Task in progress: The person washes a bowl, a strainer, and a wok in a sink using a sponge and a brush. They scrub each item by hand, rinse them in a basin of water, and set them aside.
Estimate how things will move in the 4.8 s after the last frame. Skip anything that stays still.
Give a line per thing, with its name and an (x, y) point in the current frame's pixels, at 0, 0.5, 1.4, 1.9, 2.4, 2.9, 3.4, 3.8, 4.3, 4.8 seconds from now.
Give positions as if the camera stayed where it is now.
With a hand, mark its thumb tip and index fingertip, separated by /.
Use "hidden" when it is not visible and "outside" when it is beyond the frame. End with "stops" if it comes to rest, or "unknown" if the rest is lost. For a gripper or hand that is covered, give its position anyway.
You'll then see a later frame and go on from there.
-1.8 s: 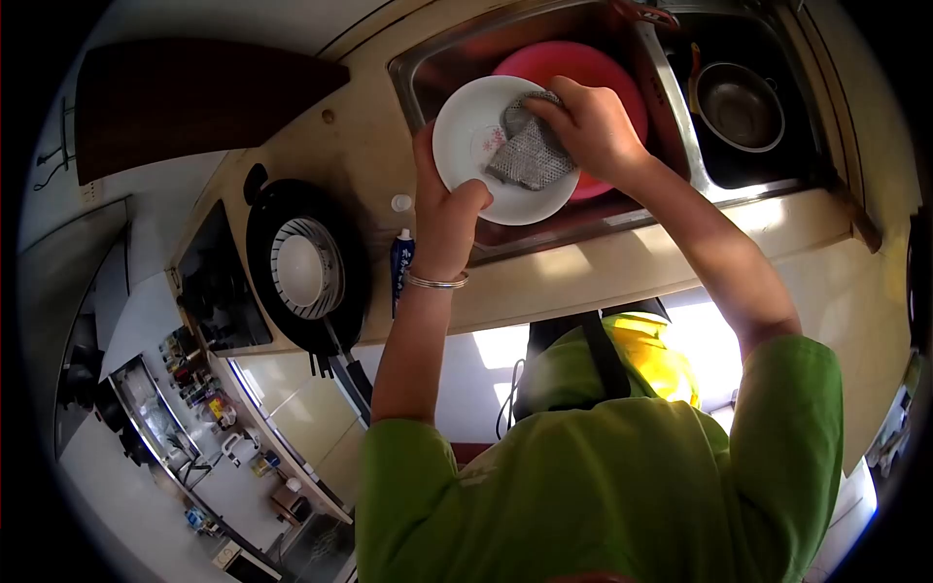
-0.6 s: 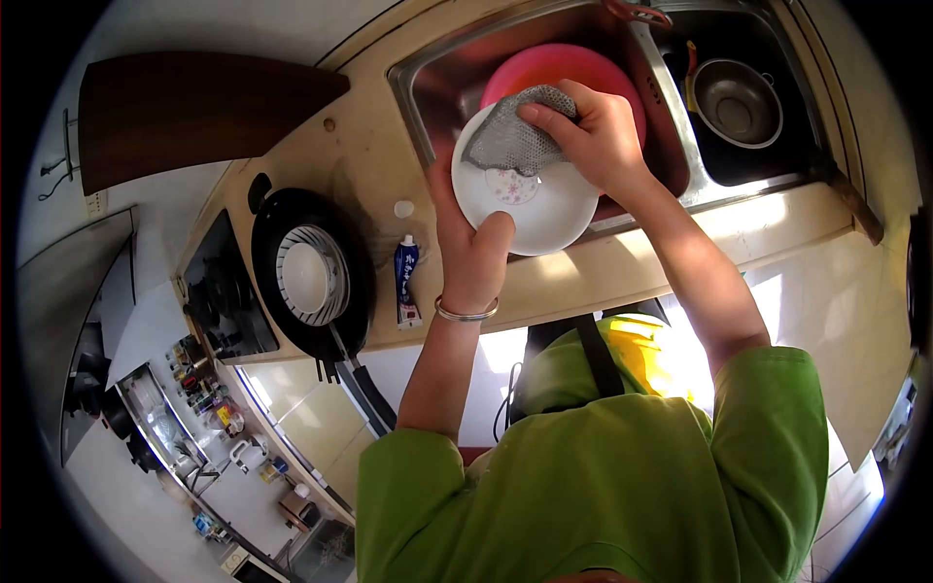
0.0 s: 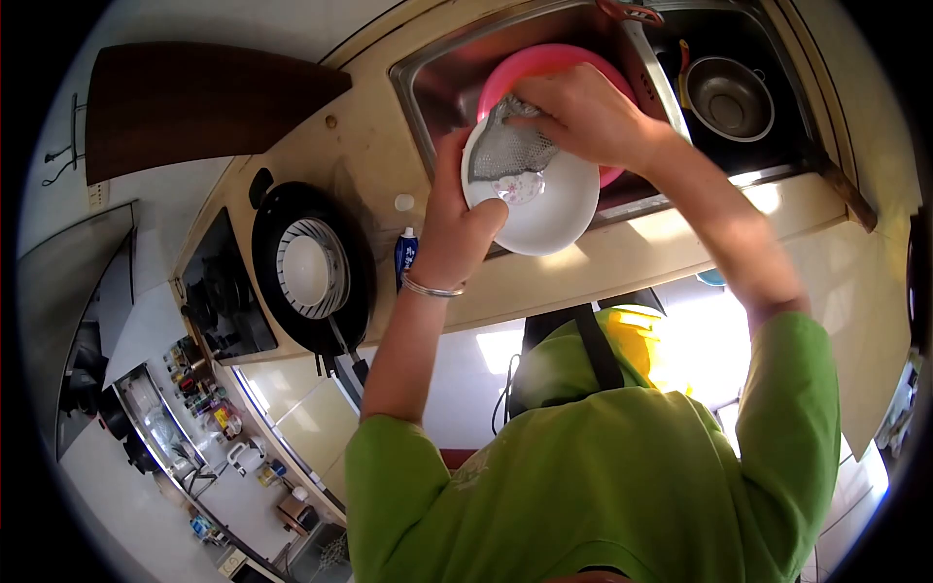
white bowl with floral print: (531, 184) (471, 124) (487, 154) (461, 113) (507, 164) (447, 101) (502, 156) (444, 102) (489, 141) (464, 116)
gray mesh scrubbing cloth: (512, 141) (472, 89) (464, 118) (494, 112) (471, 146) (480, 113) (469, 133) (470, 95) (485, 109) (467, 90)
left hand: (490, 200)/(477, 127) (436, 162)/(414, 92) (442, 172)/(435, 101) (452, 158)/(404, 104) (462, 184)/(474, 123) (442, 142)/(396, 96) (458, 176)/(460, 109) (435, 142)/(393, 85) (448, 165)/(437, 102) (440, 155)/(413, 94)
right hand: (520, 121)/(529, 109) (480, 74)/(477, 57) (463, 106)/(455, 80) (501, 101)/(518, 109) (457, 127)/(454, 109) (492, 102)/(499, 107) (460, 112)/(456, 87) (483, 79)/(491, 84) (475, 87)/(488, 68) (477, 77)/(491, 65)

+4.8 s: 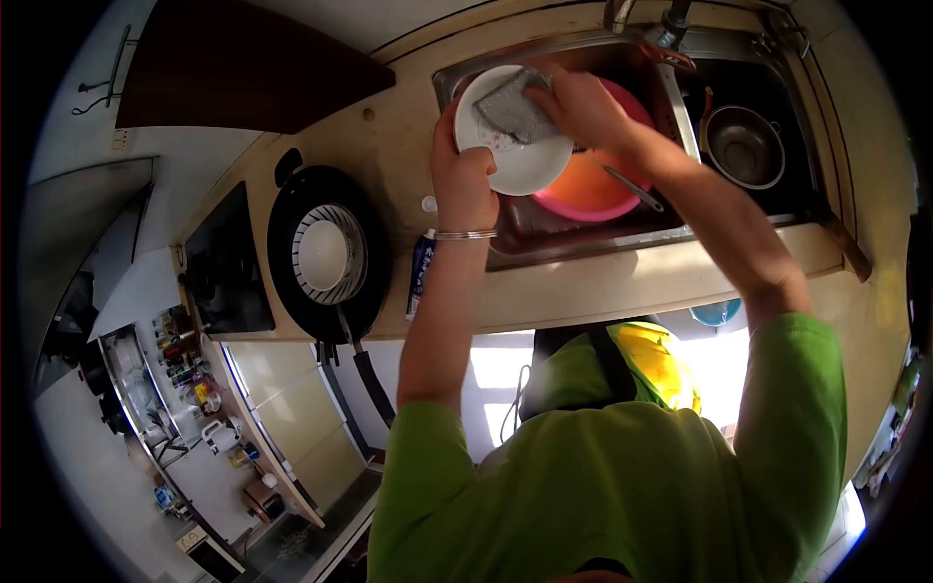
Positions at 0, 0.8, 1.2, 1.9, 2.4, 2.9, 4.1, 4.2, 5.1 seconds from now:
white bowl with floral print: (513, 130) (542, 186) (483, 108) (539, 173) (504, 117) (535, 167) (505, 148) (514, 161) (479, 127)
gray mesh scrubbing cloth: (516, 106) (516, 166) (510, 112) (513, 154) (525, 131) (518, 134) (521, 125) (518, 133) (509, 115)
left hand: (487, 161)/(468, 101) (500, 198)/(512, 146) (475, 148)/(443, 89) (499, 177)/(508, 133) (487, 146)/(461, 95) (493, 169)/(507, 123) (475, 180)/(466, 124) (476, 185)/(478, 132) (454, 150)/(444, 113)
right hand: (528, 96)/(540, 87) (520, 143)/(504, 129) (524, 105)/(532, 109) (512, 135)/(502, 117) (536, 125)/(541, 131) (503, 112)/(503, 93) (527, 114)/(533, 94) (514, 115)/(512, 94) (522, 100)/(533, 93)

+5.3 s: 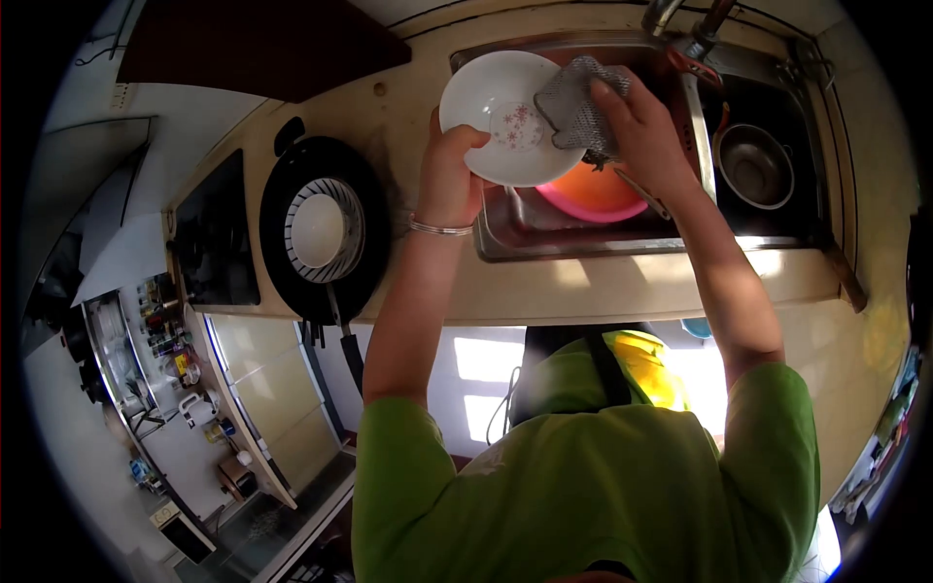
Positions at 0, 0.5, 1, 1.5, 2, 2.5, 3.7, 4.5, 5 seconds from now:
white bowl with floral print: (512, 120) (560, 149) (587, 159) (589, 174) (591, 177) (579, 172) (577, 153) (576, 164) (600, 170)
gray mesh scrubbing cloth: (579, 106) (651, 110) (580, 144) (587, 162) (576, 161) (623, 161) (599, 166) (708, 160) (717, 173)
left hand: (478, 136)/(474, 100) (527, 137)/(528, 121) (558, 141)/(559, 131) (549, 159)/(566, 149) (548, 159)/(568, 148) (555, 180)/(562, 150) (557, 151)/(550, 134) (560, 167)/(546, 147) (576, 148)/(563, 155)
right hand: (593, 90)/(596, 88) (683, 93)/(658, 81) (592, 140)/(592, 125) (597, 167)/(592, 164) (588, 170)/(585, 166) (640, 145)/(635, 139) (611, 149)/(608, 147) (729, 150)/(715, 142) (736, 159)/(722, 146)

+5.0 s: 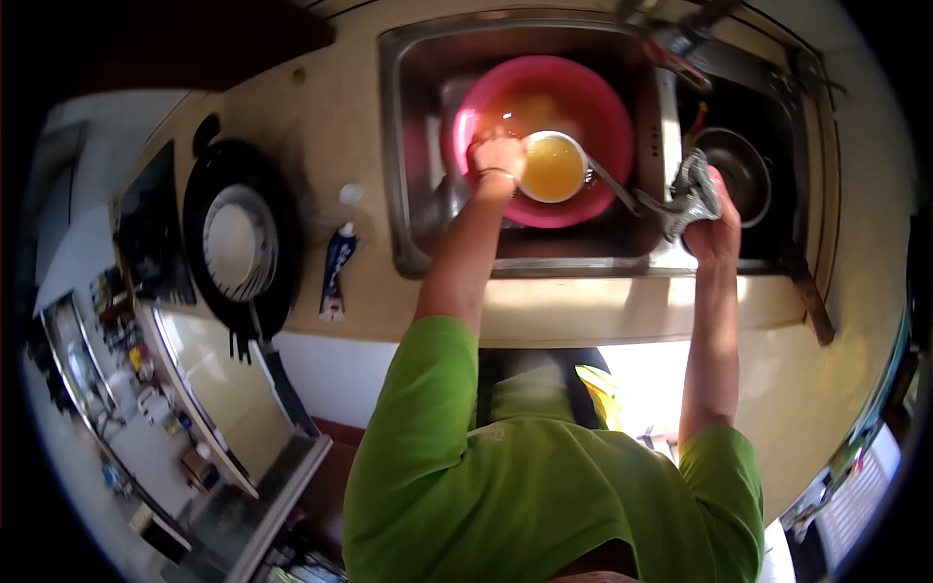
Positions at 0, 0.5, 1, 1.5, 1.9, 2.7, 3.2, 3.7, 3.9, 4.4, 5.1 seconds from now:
gray mesh scrubbing cloth: (690, 195) (603, 164) (394, 113) (341, 122) stops
blue toothpaste tube: (337, 271) (337, 271) (340, 263) (354, 259) (382, 244) (470, 243) (487, 219) (620, 297) (814, 460) (860, 477) (863, 433)
small white toothpaste cap: (351, 194) (351, 194) (351, 194) (351, 182) (367, 213) (497, 227) (512, 219) hidden hidden hidden hidden
left hand: (524, 142)/(509, 148) (507, 203)/(500, 198) (349, 281)/(330, 257) (348, 270)/(327, 245) (377, 265)/(347, 229) (473, 272)/(457, 229) (491, 252)/(488, 205) (615, 332)/(669, 263) (603, 244)/(626, 190) (586, 177)/(573, 154) (581, 162)/(567, 143)
right hand: (716, 182)/(700, 165) (627, 141)/(600, 127) (384, 75)/(377, 83) (355, 196)/(337, 180) (374, 231)/(366, 206) (490, 212)/(511, 218) (515, 242)/(511, 215) (662, 341)/(676, 314) (811, 508)/(825, 488) (852, 501)/(850, 499) (859, 448)/(862, 439)

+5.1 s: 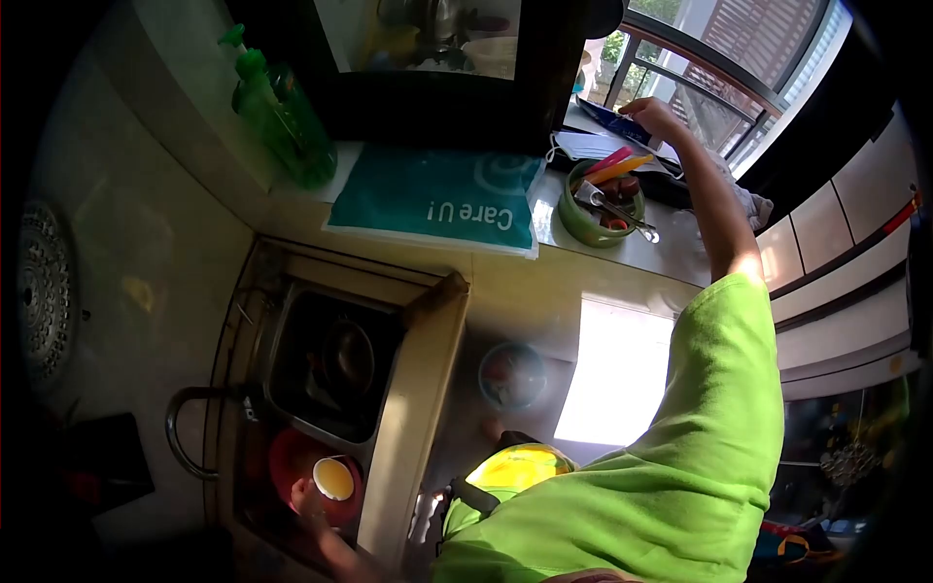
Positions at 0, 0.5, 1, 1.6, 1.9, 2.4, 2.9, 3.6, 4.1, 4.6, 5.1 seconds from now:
blue toothpaste tube: (615, 122) (594, 116) (671, 82) (321, 479) (304, 484) (305, 458) (327, 426) (405, 169) (406, 147) hidden hidden
left hand: (309, 481)/(302, 480) (312, 477)/(306, 476) (306, 455)/(297, 448) (273, 486)/(278, 460) (262, 492)/(263, 470) (260, 463)/(266, 442) (265, 423)/(272, 407) (402, 321)/(375, 285) (464, 248)/(421, 206) (356, 440)/(344, 433) (331, 487)/(326, 481)
right hand: (636, 120)/(626, 117) (610, 132)/(612, 120) (678, 91)/(676, 84) (321, 503)/(322, 485) (301, 506)/(305, 489) (325, 496)/(329, 467) (366, 474)/(364, 445) (474, 175)/(453, 138) (466, 151)/(459, 144) (352, 350)/(332, 342) (340, 475)/(337, 472)

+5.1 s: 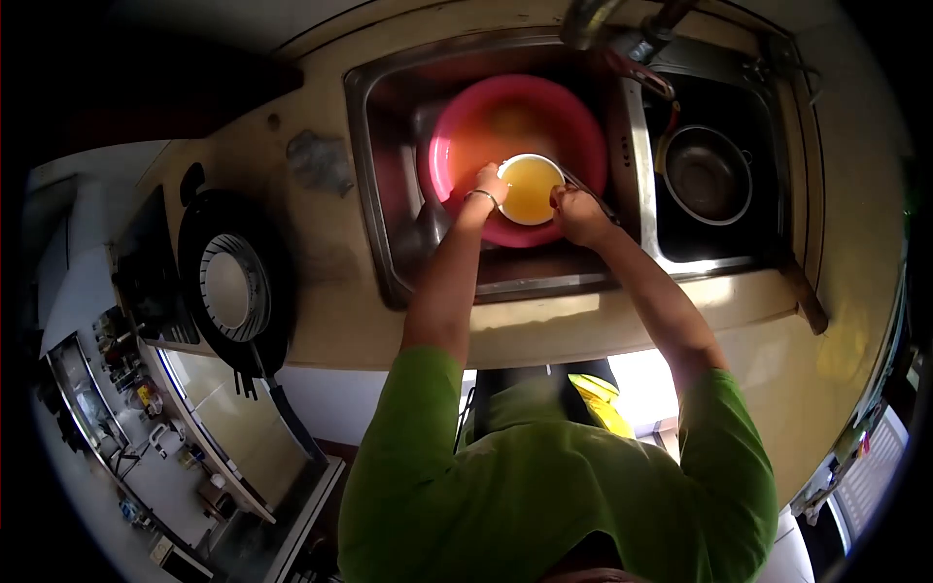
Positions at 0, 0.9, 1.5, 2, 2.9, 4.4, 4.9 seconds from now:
white bowl with floral print: (529, 189) (505, 177) (504, 168) (497, 164) (490, 165) (503, 167) (510, 175)
yellow and red sponge: (668, 134) (668, 134) (668, 134) (665, 135) (660, 137) (509, 187) (519, 163)
left hand: (500, 183)/(498, 169) (477, 150)/(492, 164) (491, 153)/(488, 145) (484, 174)/(464, 149) (491, 152)/(454, 151) (490, 132)/(501, 144) (508, 136)/(516, 148)
right hand: (560, 208)/(554, 199) (482, 173)/(480, 178) (666, 179)/(668, 169) (676, 119)/(671, 116) (679, 128)/(673, 120) (511, 185)/(506, 178) (529, 163)/(518, 159)

